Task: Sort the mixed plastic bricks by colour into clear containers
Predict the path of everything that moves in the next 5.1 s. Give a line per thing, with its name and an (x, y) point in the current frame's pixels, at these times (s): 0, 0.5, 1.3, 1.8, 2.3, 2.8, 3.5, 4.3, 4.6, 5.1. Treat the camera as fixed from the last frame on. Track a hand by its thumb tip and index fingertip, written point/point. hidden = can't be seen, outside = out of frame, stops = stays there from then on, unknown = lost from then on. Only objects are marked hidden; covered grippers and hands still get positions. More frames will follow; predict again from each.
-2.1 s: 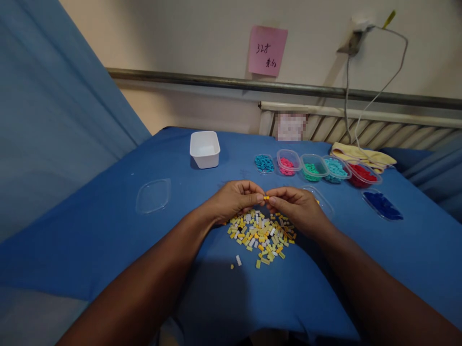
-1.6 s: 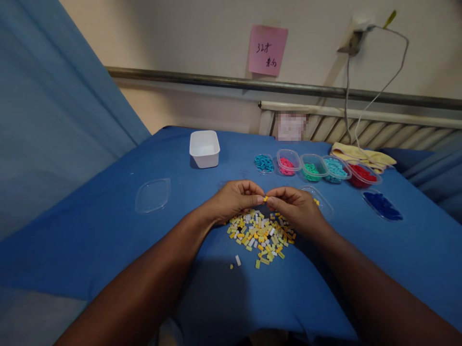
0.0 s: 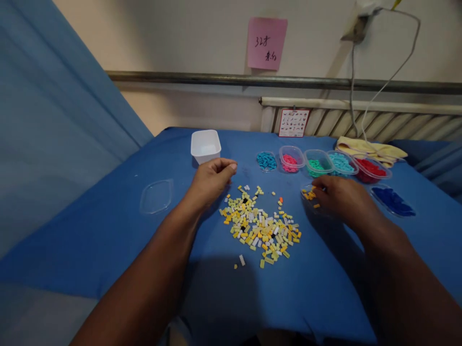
pile of yellow and white bricks: (260, 225) (260, 225) (260, 225) (260, 225) (260, 225) (260, 225) (270, 231) (265, 230) (265, 225) (254, 215)
left hand: (241, 168)/(240, 170) (238, 194)/(247, 191) (225, 198)/(230, 198) (223, 201)/(231, 201) (250, 200)/(249, 198) (276, 198)/(273, 199) (268, 214)/(266, 189) (272, 214)/(274, 193) (272, 228)/(274, 203) (208, 157)/(215, 165)
right hand: (314, 188)/(310, 186) (298, 191)/(295, 191) (285, 200)/(284, 201) (281, 203)/(279, 205) (272, 207)/(267, 199) (276, 201)/(272, 199) (306, 194)/(303, 191) (271, 204)/(268, 206) (290, 212)/(282, 214) (281, 224)/(276, 224)

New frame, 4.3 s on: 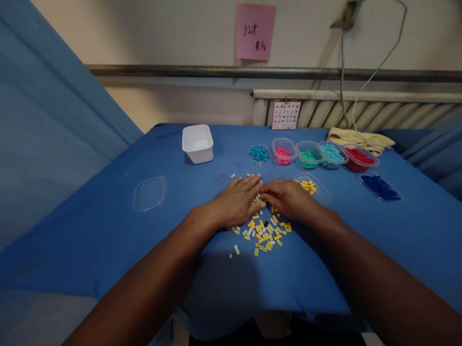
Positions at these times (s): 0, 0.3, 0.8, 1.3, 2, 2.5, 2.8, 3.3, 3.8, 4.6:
pile of yellow and white bricks: (258, 221) (258, 216) (248, 207) stops
small yellow brick: hidden hidden hidden hidden (288, 227) (288, 227) (287, 226) (302, 204) (314, 187) hidden
left hand: (265, 206)/(267, 185) (265, 219)/(267, 195) (199, 152)/(207, 160) (215, 162)/(217, 170) (217, 164)/(217, 173) stops
right hand: (264, 196)/(261, 198) (282, 203)/(275, 205) (274, 215)/(270, 215) (275, 221)/(273, 223) (307, 192)/(306, 191) (299, 211)/(291, 207) (290, 233)/(277, 224) (297, 223)/(290, 227) (322, 189)/(316, 189) (284, 233)/(281, 235)

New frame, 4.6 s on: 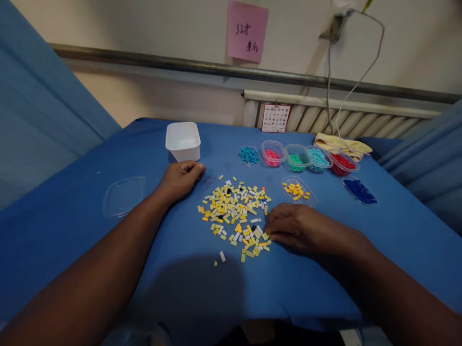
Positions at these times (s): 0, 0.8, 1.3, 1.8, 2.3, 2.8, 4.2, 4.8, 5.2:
right hand: (272, 238)/(269, 241) (273, 233)/(272, 237) (301, 192)/(297, 193) (265, 252)/(263, 253) (273, 253)/(258, 253) (262, 248)/(262, 254) (284, 201)/(279, 199) (252, 235)/(244, 236) (257, 235)/(250, 239)

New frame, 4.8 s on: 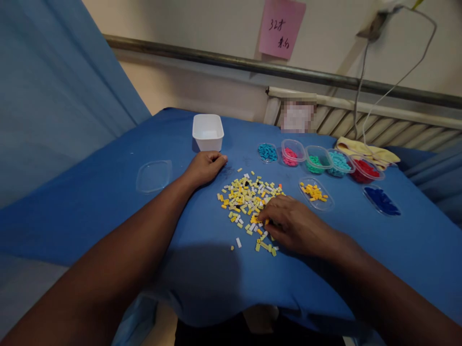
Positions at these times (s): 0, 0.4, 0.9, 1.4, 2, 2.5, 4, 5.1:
right hand: (267, 225)/(259, 224) (271, 225)/(265, 228) (289, 202)/(287, 202) (297, 198)/(291, 198) (259, 225)/(246, 220) (321, 185)/(314, 174) (280, 198)/(279, 194) (271, 203)/(268, 207)

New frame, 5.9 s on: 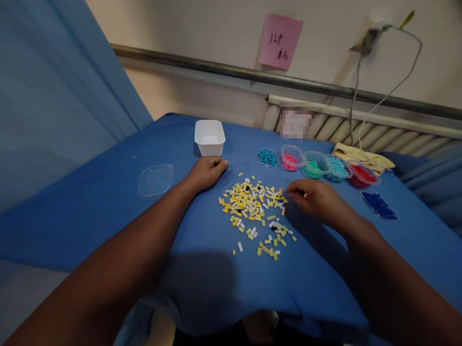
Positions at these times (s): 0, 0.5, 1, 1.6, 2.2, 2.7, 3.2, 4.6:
right hand: (292, 195)/(286, 195) (282, 199)/(279, 202) (284, 200)/(278, 202) (282, 197)/(278, 201) (279, 195)/(270, 194) (317, 186)/(309, 183) (265, 196)/(261, 196) (316, 187)/(315, 188)

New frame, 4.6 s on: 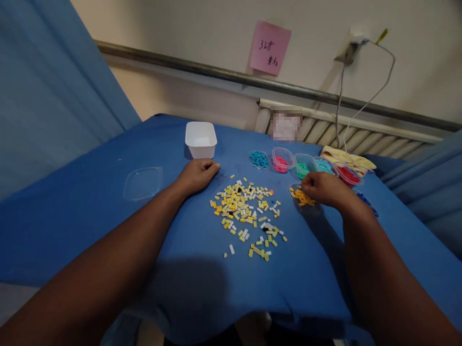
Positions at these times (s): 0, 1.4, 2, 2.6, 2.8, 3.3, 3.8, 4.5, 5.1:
right hand: (306, 189)/(305, 190) (276, 198)/(270, 199) (279, 204)/(270, 205) (245, 223)/(248, 229) (250, 218)/(250, 223) (304, 192)/(304, 194) (274, 194)/(270, 194) (239, 203)/(232, 205) (246, 205)/(237, 207)

